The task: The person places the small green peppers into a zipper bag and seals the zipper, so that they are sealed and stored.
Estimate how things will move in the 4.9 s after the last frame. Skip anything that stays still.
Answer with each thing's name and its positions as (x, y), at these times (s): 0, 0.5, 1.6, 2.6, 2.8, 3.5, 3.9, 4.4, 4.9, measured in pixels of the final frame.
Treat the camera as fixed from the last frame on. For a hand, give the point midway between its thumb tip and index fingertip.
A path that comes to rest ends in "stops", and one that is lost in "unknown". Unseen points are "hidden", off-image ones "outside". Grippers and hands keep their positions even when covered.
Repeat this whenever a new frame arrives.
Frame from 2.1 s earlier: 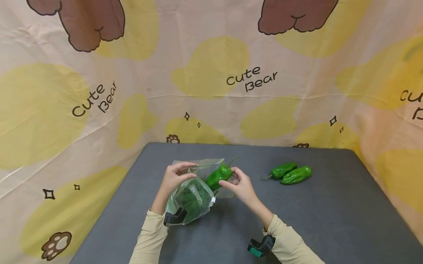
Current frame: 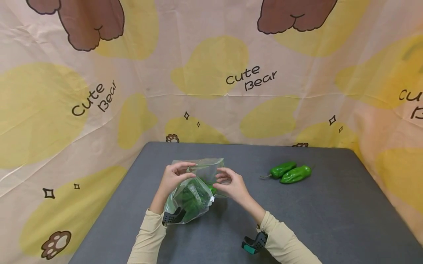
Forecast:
small green pepper: (296, 175) (296, 175) (296, 175) (296, 175) (294, 174) (297, 176) (297, 177) (297, 178) (290, 182)
right hand: (212, 177) (215, 178) (274, 165) (291, 170) (292, 173) (293, 179) (292, 180) (291, 180) (286, 182)

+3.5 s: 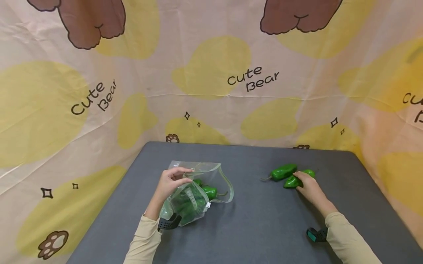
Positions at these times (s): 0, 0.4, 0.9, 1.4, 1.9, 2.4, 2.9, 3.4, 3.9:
small green pepper: (298, 179) (299, 180) (298, 181) (292, 185) (287, 181) (286, 177) (281, 175) (275, 174) (269, 174)
right hand: (293, 181) (292, 182) (292, 182) (286, 184) (284, 183) (284, 180) (279, 178) (277, 174) (273, 173)

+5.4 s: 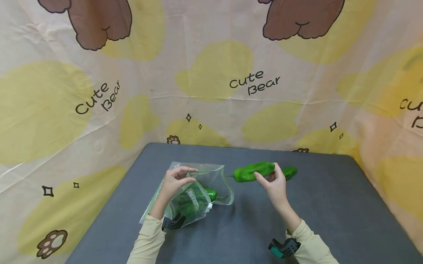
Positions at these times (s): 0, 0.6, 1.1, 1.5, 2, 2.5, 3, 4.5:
small green pepper: (254, 172) (246, 176) (238, 179) (231, 180) (228, 183) (226, 183) (224, 183) (218, 186)
right hand: (257, 171) (248, 175) (239, 178) (234, 179) (231, 177) unknown

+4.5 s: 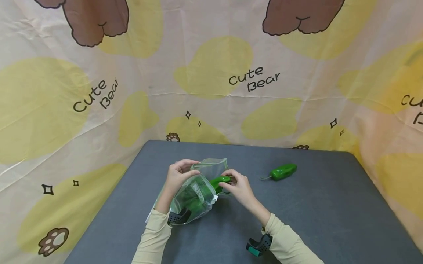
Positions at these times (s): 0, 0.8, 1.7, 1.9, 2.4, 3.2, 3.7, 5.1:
right hand: (218, 181) (218, 183) (225, 179) (229, 176) (246, 166) (267, 163) (270, 167) (277, 176)

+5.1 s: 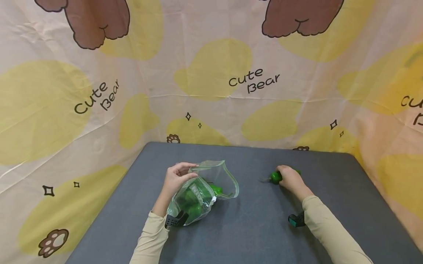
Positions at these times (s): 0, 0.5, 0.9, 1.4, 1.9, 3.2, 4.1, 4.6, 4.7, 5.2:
small green pepper: (280, 175) (279, 171) (281, 170) (283, 172) (275, 179) (259, 174) (234, 178) (225, 179) (225, 179) (219, 183)
right hand: (277, 177) (276, 173) (278, 172) (280, 172) (279, 177) (262, 173) (236, 175) (224, 178) (222, 180) (216, 184)

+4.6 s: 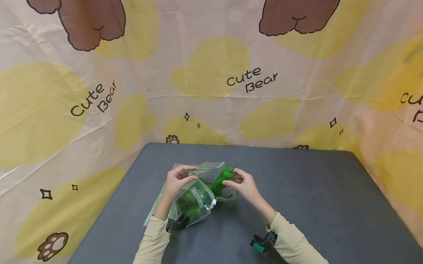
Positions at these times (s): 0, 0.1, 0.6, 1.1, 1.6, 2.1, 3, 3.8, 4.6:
clear zipper bag with green cartoon print: (190, 194) (191, 194) (191, 194) (191, 194) (191, 194) (191, 195) (194, 196) (196, 198) (199, 201)
small green pepper: (223, 180) (222, 181) (217, 184) (211, 190) (214, 193) (214, 193) (214, 193) hidden hidden
left hand: (194, 174) (194, 174) (195, 174) (196, 173) (197, 173) (197, 175) (214, 186) (229, 200) (240, 211)
right hand: (222, 179) (221, 181) (214, 185) (210, 185) (217, 187) (223, 186) (237, 193) (245, 208) (248, 221)

